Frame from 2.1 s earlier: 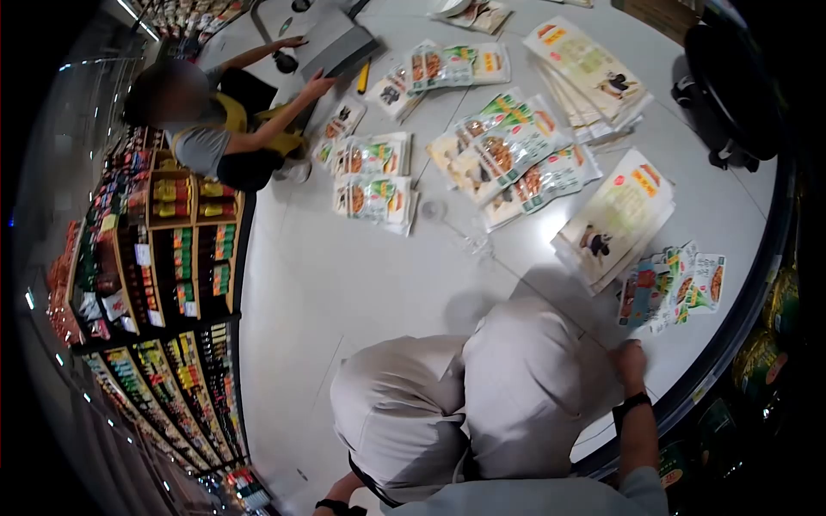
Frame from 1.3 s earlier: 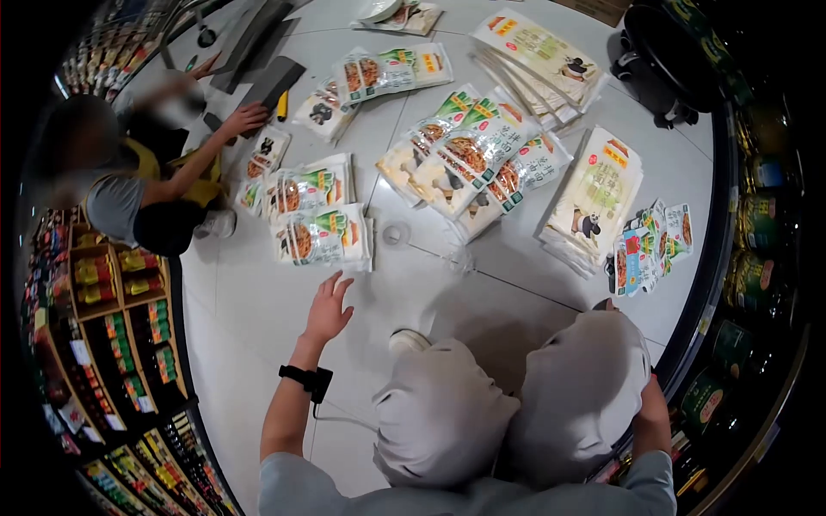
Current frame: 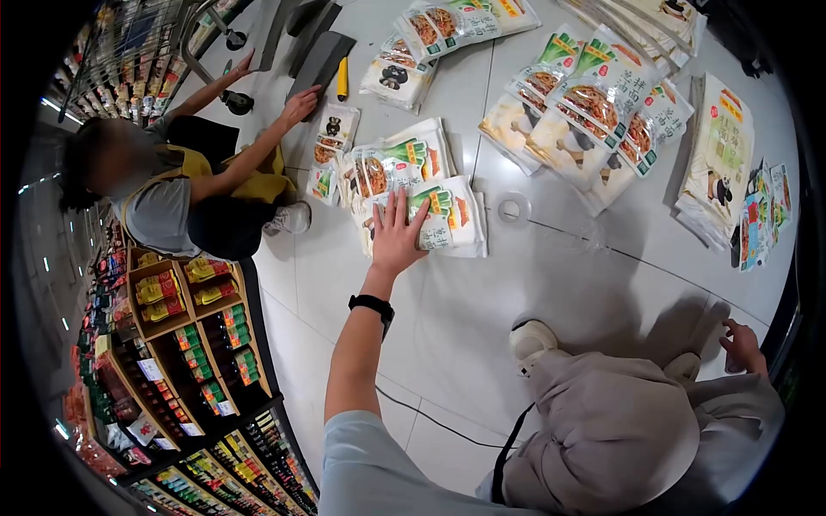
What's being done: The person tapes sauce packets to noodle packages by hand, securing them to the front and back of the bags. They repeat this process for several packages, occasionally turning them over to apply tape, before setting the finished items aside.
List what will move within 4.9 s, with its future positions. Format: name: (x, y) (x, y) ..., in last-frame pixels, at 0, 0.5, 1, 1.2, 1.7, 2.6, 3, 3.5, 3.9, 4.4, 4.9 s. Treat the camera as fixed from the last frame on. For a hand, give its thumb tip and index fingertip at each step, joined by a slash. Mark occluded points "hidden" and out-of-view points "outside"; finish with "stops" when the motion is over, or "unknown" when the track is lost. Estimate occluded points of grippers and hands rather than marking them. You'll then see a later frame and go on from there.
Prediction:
panda noodle package: (720, 155) (720, 155) (720, 155) (721, 152) (720, 162) (718, 184) (718, 187) (715, 187) (708, 221) (710, 221) (720, 202)
sauce packet with blue gift label: (752, 232) (752, 232) (752, 232) (752, 232) (752, 232) (752, 232) (752, 232) (752, 232) (752, 232) (781, 267) (702, 231)
clear tape roll: hidden hidden (748, 265) (742, 240) hidden hidden hidden (722, 269) (750, 290) (765, 318) (758, 288)
left hand: (424, 250)/(430, 199) (431, 245)/(420, 195) (423, 244)/(412, 190) (483, 228)/(485, 176) (713, 217)/(724, 183) (500, 495)/(487, 469) (635, 286)/(634, 250) (713, 212)/(700, 172) (688, 245)/(681, 217) (672, 263)/(664, 245) (689, 237)/(684, 214)
right hand: (724, 339)/(727, 319) (720, 315)/(722, 297) (746, 225)/(747, 229) (732, 189)/(739, 205) (730, 204)/(735, 217) (728, 230)/(730, 238) (744, 230)/(746, 228) (726, 234)/(725, 210) (762, 261)/(761, 266) (777, 293)/(778, 279) (770, 260)/(768, 256)

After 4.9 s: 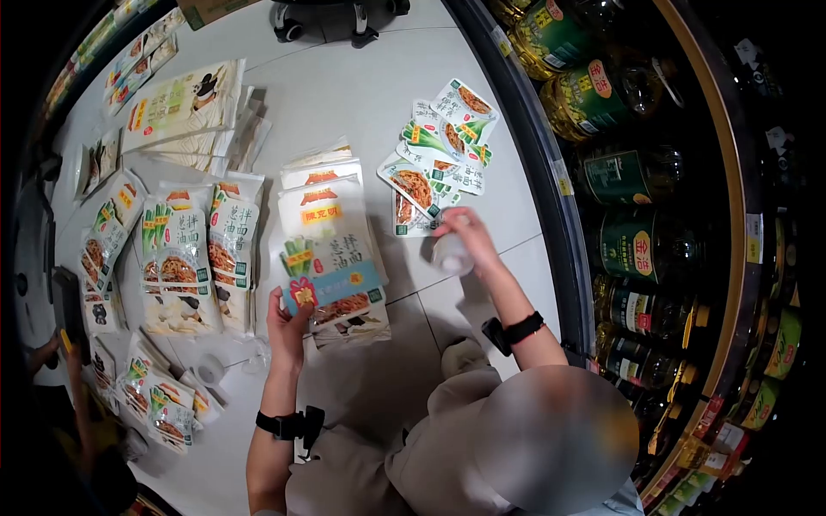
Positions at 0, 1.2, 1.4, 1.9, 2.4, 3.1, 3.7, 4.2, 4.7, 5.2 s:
sauce packet with blue gift label: (330, 279) (274, 330) (305, 323) (333, 291) (343, 300) stops
green and white sauce packet: (416, 188) (335, 305) (352, 306) (343, 345) (343, 345) (343, 345) hidden hidden hidden hidden
clear tape roll: (452, 255) (398, 290) (395, 289) (406, 293) (415, 320) (417, 318) (384, 365) (364, 376) (403, 376) (447, 324)
left hand: (310, 304)/(296, 287) (257, 353)/(239, 329) (283, 343)/(267, 320) (311, 309)/(295, 292) (310, 318)/(298, 304) (307, 320)/(296, 304) (350, 373)/(359, 353) (347, 376)/(348, 358) (331, 391)/(336, 387) (234, 368)/(246, 361)
right hand: (445, 220)/(447, 213) (372, 266)/(377, 263) (367, 265)/(369, 256) (383, 264)/(385, 266) (387, 301)/(394, 292) (392, 300)/(404, 296) (387, 333)/(375, 327) (362, 348)/(353, 344) (377, 369)/(390, 349) (428, 321)/(428, 321)

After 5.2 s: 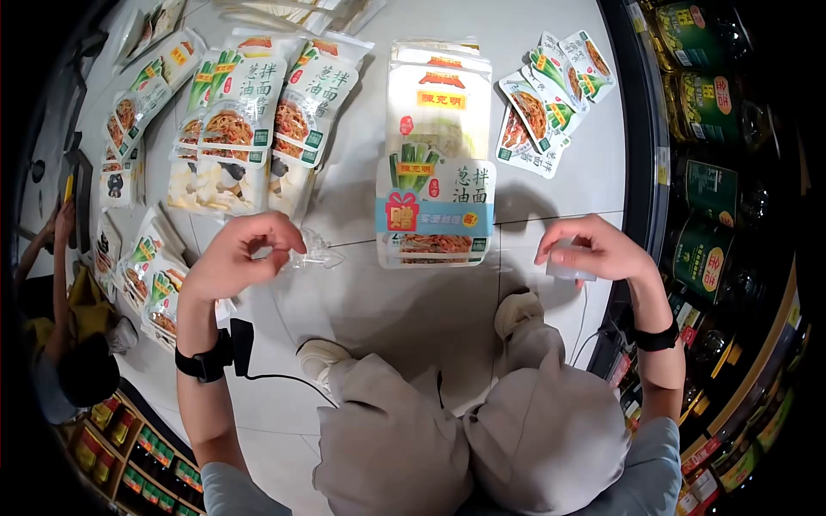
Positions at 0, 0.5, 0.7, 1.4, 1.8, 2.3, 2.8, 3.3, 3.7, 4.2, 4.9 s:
panda noodle package: (439, 139) (439, 139) (439, 139) (443, 147) (445, 145) (449, 184) (433, 202) (425, 190) (424, 189) (432, 184) (360, 182)
panda noodle package: (441, 61) (441, 61) (441, 61) (446, 63) (447, 62) (456, 99) (452, 111) (449, 103) (447, 102) (447, 97) hidden
sauce packet with blue gift label: (436, 206) (436, 206) (436, 206) (438, 212) (443, 217) (448, 261) (419, 275) (410, 269) (410, 266) (420, 262) hidden
clear tape roll: (569, 264) (570, 238) (559, 230) (498, 250) (502, 248) (509, 285) hidden hidden hidden hidden hidden
left hand: (281, 258)/(304, 251) (277, 235)/(319, 218) (296, 221)/(331, 204) (362, 211)/(373, 199) (371, 217)/(381, 210) (377, 248)/(390, 243) (395, 258)/(411, 252) (391, 257)/(408, 253) (397, 259)/(417, 253) (339, 258)/(342, 236) (378, 277)/(340, 240)
right hand: (552, 255)/(546, 255) (557, 218)/(554, 225) (535, 208)/(535, 214) (481, 212)/(468, 212) (480, 212)/(469, 215) (485, 258)/(474, 247) (451, 277)/(439, 269) (445, 279)/(427, 268) (443, 272)/(430, 258) (450, 266)/(437, 254) (377, 255)/(388, 264)

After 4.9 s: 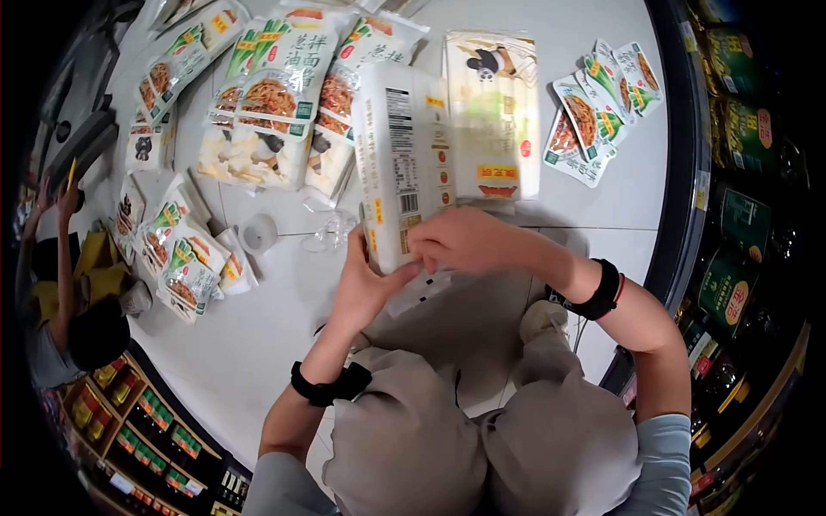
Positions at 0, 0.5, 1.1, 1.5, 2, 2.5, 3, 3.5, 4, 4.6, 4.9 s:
panda noodle package: (408, 168) (406, 159) (409, 155) (408, 157) (409, 183) (475, 210) (590, 201) (555, 189) (552, 166) (524, 163) (515, 193)
panda noodle package: hidden hidden hidden hidden hidden (431, 195) (552, 186) (535, 172) (512, 93) (467, 87) (456, 116)
sauce packet with blue gift label: hidden hidden hidden hidden hidden (493, 293) (604, 229) (556, 230) (540, 234) (527, 230) (527, 261)
clear tape roll: hidden hidden hidden hidden (519, 261) (519, 275) (592, 287) (554, 271) (567, 259) (571, 264) (564, 308)
left hand: (415, 268)/(378, 226) (421, 257)/(377, 201) (417, 251)/(373, 215) (409, 240)/(365, 207) (393, 247)/(375, 211) (385, 252)/(421, 224) (524, 247)/(522, 179) (523, 222)/(518, 175) (515, 129)/(514, 118) (476, 127)/(481, 123) (472, 170)/(476, 158)
right hand: (418, 246)/(428, 256) (414, 235)/(420, 246) (424, 245)/(432, 245) (427, 263)/(432, 258) (497, 237)/(496, 235) (490, 265)/(459, 198) (582, 260)/(573, 192) (540, 245)/(563, 178) (542, 221)/(582, 152) (547, 229)/(544, 203) (542, 265)/(536, 239)

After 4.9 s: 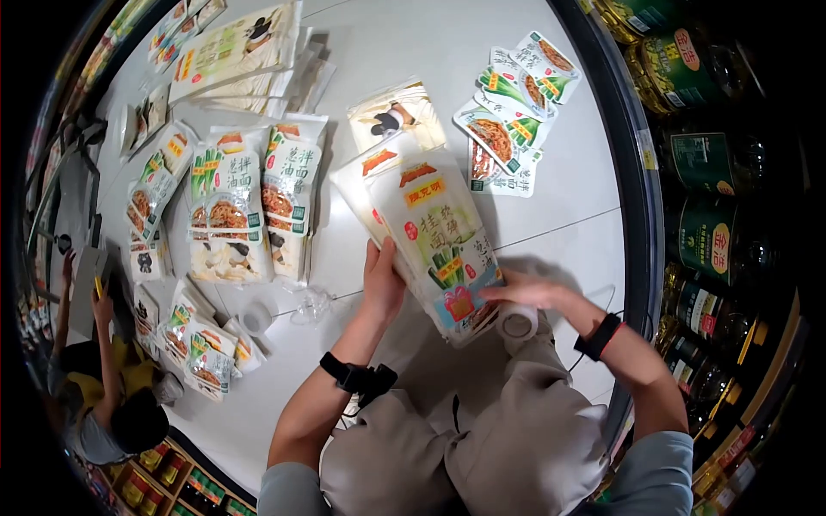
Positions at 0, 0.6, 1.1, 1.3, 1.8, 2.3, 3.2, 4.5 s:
panda noodle package: (436, 236) (442, 237) (470, 245) (482, 257) (450, 216) (444, 215) (446, 201) (444, 190)
panda noodle package: (361, 191) (361, 200) (384, 152) (379, 147) (364, 157) stops
sauce packet with blue gift label: (465, 292) (477, 290) (502, 298) (510, 310) (458, 276) (451, 278) (445, 272) (442, 265)
clear tape roll: (518, 322) (522, 323) (528, 338) (536, 349) (490, 334) (509, 319) (550, 283) (510, 288)
left hand: (388, 232)/(393, 218) (390, 239)/(392, 227) (369, 164)/(374, 163) (352, 139)/(355, 146) (449, 309)/(432, 271) (440, 296)/(431, 277) (414, 288)/(416, 265) (408, 302)/(380, 245)
right hand: (479, 291)/(478, 266) (498, 285)/(492, 274) (514, 303)/(506, 294) (522, 312)/(514, 306) (475, 291)/(471, 285) (481, 298)/(518, 294) (535, 274)/(524, 258) (482, 253)/(464, 237)

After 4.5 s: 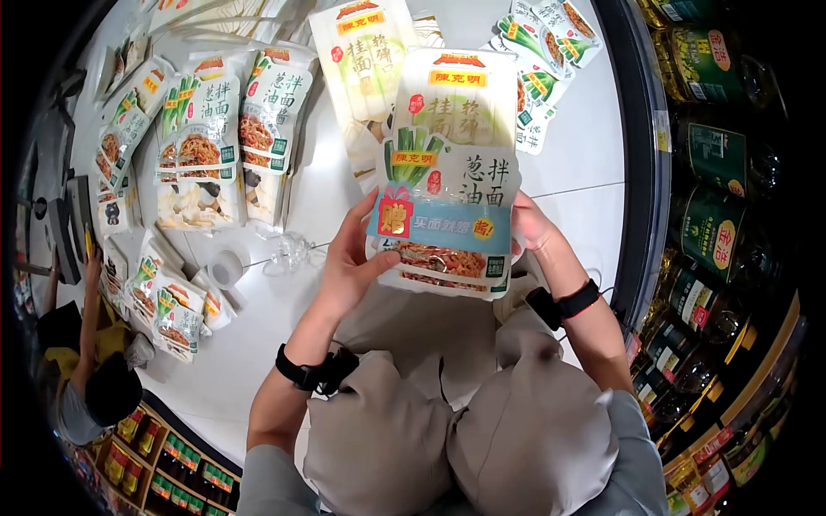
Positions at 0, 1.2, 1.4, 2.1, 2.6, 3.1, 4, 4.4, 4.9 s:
panda noodle package: (454, 129) (348, 171) (342, 170) (380, 129) (412, 123) (418, 114) (408, 119) (413, 125) (416, 135)
clear tape roll: (516, 248) (457, 229) (501, 209) (533, 210) (536, 194) (547, 176) (507, 174) (505, 193) (502, 222)
left hand: (404, 254)/(375, 185) (330, 214)/(320, 189) (324, 210)/(314, 186) (349, 200)/(341, 155) (374, 152)/(360, 107) (420, 144)/(412, 138) (416, 200)/(421, 156) (381, 190)/(339, 146) (402, 206)/(392, 194)
right hand: (488, 206)/(469, 186) (411, 224)/(415, 209) (457, 194)/(458, 193) (516, 194)/(513, 198) (515, 178)/(516, 181) (525, 157)/(526, 161) (478, 145)/(482, 147) stops

